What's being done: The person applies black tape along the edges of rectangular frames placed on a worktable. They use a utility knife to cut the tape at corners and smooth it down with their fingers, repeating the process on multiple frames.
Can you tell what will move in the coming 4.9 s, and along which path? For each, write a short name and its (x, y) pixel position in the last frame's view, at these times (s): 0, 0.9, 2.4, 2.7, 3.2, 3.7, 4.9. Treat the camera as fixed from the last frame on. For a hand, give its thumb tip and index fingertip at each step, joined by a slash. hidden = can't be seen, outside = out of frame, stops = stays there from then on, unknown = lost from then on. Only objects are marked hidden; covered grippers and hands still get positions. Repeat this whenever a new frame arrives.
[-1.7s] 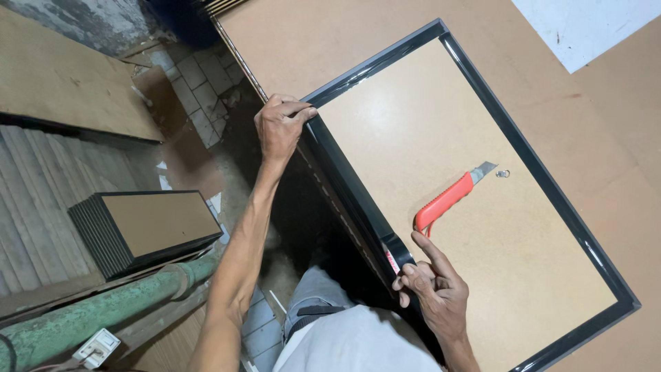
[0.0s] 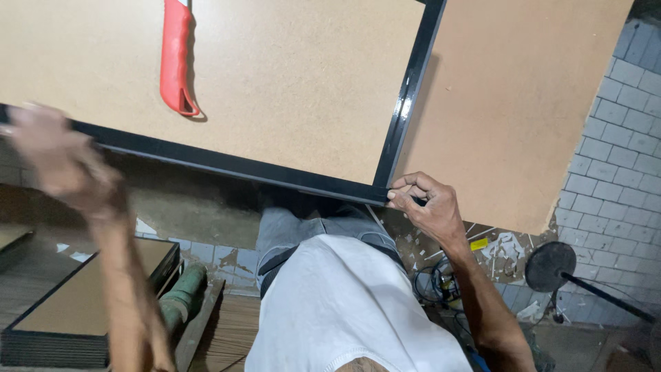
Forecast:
red utility knife: (177, 52) (177, 52) hidden hidden outside outside (244, 95)
black tape roll: (416, 198) (416, 194) (387, 200) (392, 202) (393, 179) (455, 38) (313, 38)
black-edged rectangular frame: (207, 52) (207, 52) (207, 52) (207, 52) (191, 51) outside outside
left hand: (89, 129)/(56, 101) outside (355, 255)/(359, 200) (348, 268)/(358, 211) outside outside (282, 18)/(279, 13)
right hand: (392, 194)/(396, 186) (404, 186)/(397, 189) (374, 197)/(372, 198) (379, 197)/(379, 195) (360, 189)/(390, 165) (413, 51)/(448, 43) (299, 35)/(293, 37)

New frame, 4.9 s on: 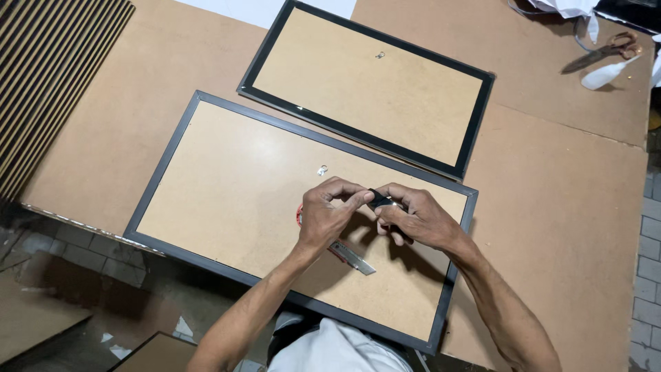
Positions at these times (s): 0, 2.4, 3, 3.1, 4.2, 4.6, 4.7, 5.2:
red utility knife: (336, 246) (336, 246) (336, 246) (336, 246) (435, 237) (445, 247) (445, 248) (371, 238)
black tape roll: (387, 210) (503, 222) (488, 221) (493, 226) (471, 218) (470, 217) (476, 216) (476, 285)
left hand: (368, 198)/(364, 192) (261, 137)/(250, 102) (479, 210)/(489, 182) (443, 199)/(451, 166) (414, 256)/(423, 221) (434, 261)/(444, 217) (435, 260)/(444, 218) (397, 248)/(399, 224)
right hand: (379, 209)/(372, 206) (481, 216)/(485, 208) (478, 216)/(480, 211) (482, 215)/(483, 211) (465, 205)/(463, 213) (461, 204)/(459, 212) (467, 203)/(467, 208) (485, 272)/(474, 259)

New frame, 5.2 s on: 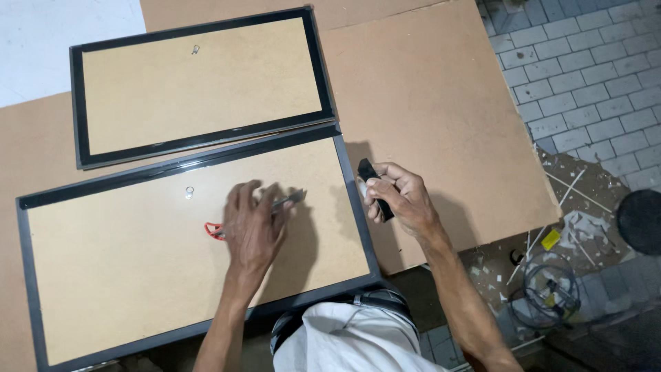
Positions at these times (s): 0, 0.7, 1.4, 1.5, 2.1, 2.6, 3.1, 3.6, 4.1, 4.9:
red utility knife: (258, 214) (245, 226) (245, 226) (245, 226) (245, 226) (245, 226) (264, 247) (303, 266) (337, 282) (170, 281)
black tape roll: (375, 192) (350, 252) (392, 318) (385, 319) (375, 316) (374, 319) (370, 314) (366, 304) (405, 339) (113, 329)
left hand: (296, 205)/(286, 184) (329, 132)/(326, 125) (333, 130)/(318, 110) (335, 130)/(320, 114) (371, 232)/(350, 175) (366, 221)/(343, 149) (262, 256)/(280, 229) (308, 302)/(352, 275) (348, 295)/(370, 268) (94, 298)/(99, 289)
right hand: (373, 178)/(364, 172) (347, 250)/(369, 218) (401, 328)/(411, 304) (392, 328)/(400, 309) (375, 297)/(383, 290) (378, 299)/(378, 295) (375, 293)/(373, 300) (369, 292)/(365, 297) (402, 329)/(399, 331) (96, 342)/(138, 298)

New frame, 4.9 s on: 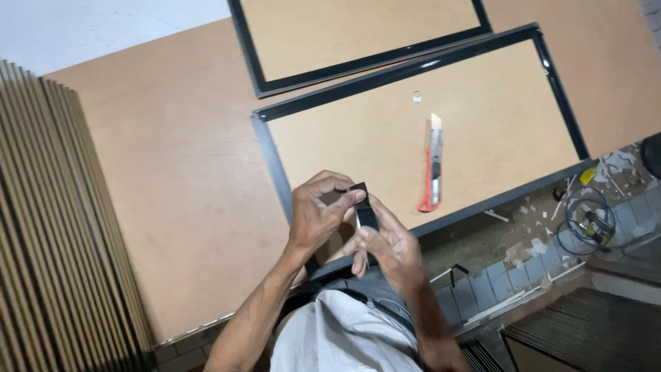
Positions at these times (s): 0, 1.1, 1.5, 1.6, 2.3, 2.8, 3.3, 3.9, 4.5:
red utility knife: (433, 165) (433, 165) (433, 165) (433, 165) (433, 165) (356, 221) (270, 282) (308, 242) (423, 134)
black tape roll: (365, 224) (346, 312) (336, 302) (337, 298) (328, 304) (329, 297) (335, 298) (426, 272) (514, 169)
left hand: (358, 193)/(354, 187) (286, 114)/(275, 107) (311, 168)/(289, 125) (331, 235)/(309, 179) (372, 156)/(360, 119) (401, 191)/(423, 170) (282, 282)/(296, 247) (333, 249)/(311, 201) (487, 160)/(470, 149)
right hand: (364, 232)/(372, 199) (355, 317)/(360, 298) (341, 293)/(346, 280) (340, 285)/(345, 278) (324, 284)/(319, 288) (323, 277)/(319, 289) (330, 274)/(327, 283) (435, 263)/(428, 266) (520, 169)/(507, 174)

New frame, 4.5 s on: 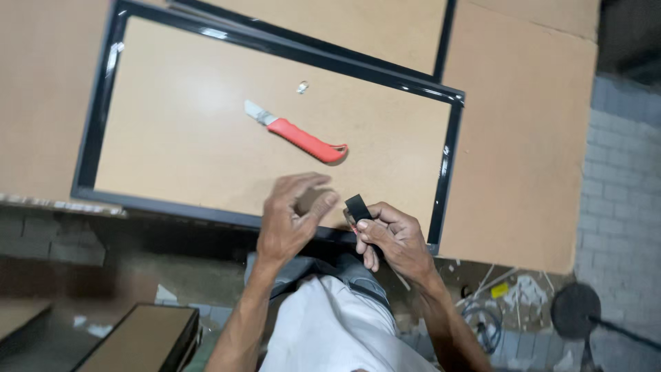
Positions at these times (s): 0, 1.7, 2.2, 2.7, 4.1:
black tape roll: (360, 220) (440, 239) (472, 250) (457, 250) (431, 257)
left hand: (328, 192)/(320, 173) (88, 186)/(61, 181) unknown
right hand: (363, 222)/(353, 222) (421, 234)/(412, 203) (450, 246)/(451, 236) (438, 245)/(436, 238) (423, 244)/(424, 254)

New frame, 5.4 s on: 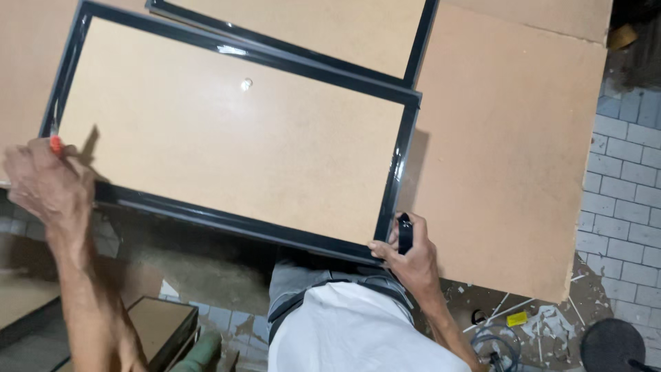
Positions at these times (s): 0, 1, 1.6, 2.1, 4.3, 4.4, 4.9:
red utility knife: (57, 147) outside (241, 160) (237, 172) stops
black tape roll: (403, 234) (451, 73) (336, 119) (288, 137) (447, 140) (445, 140) (440, 147)
black-edged rectangular frame: (236, 139) outside outside stops
left hand: (70, 156)/(66, 160) outside (286, 173)/(273, 137) (236, 101)/(235, 98) (280, 90)/(280, 52) (356, 108)/(364, 77) (348, 110)/(353, 68)
right hand: (372, 244)/(396, 220) (432, 76)/(449, 68) (327, 121)/(325, 115) (276, 138)/(273, 107) (425, 135)/(429, 130) (424, 134)/(426, 129) (433, 136)/(436, 132)

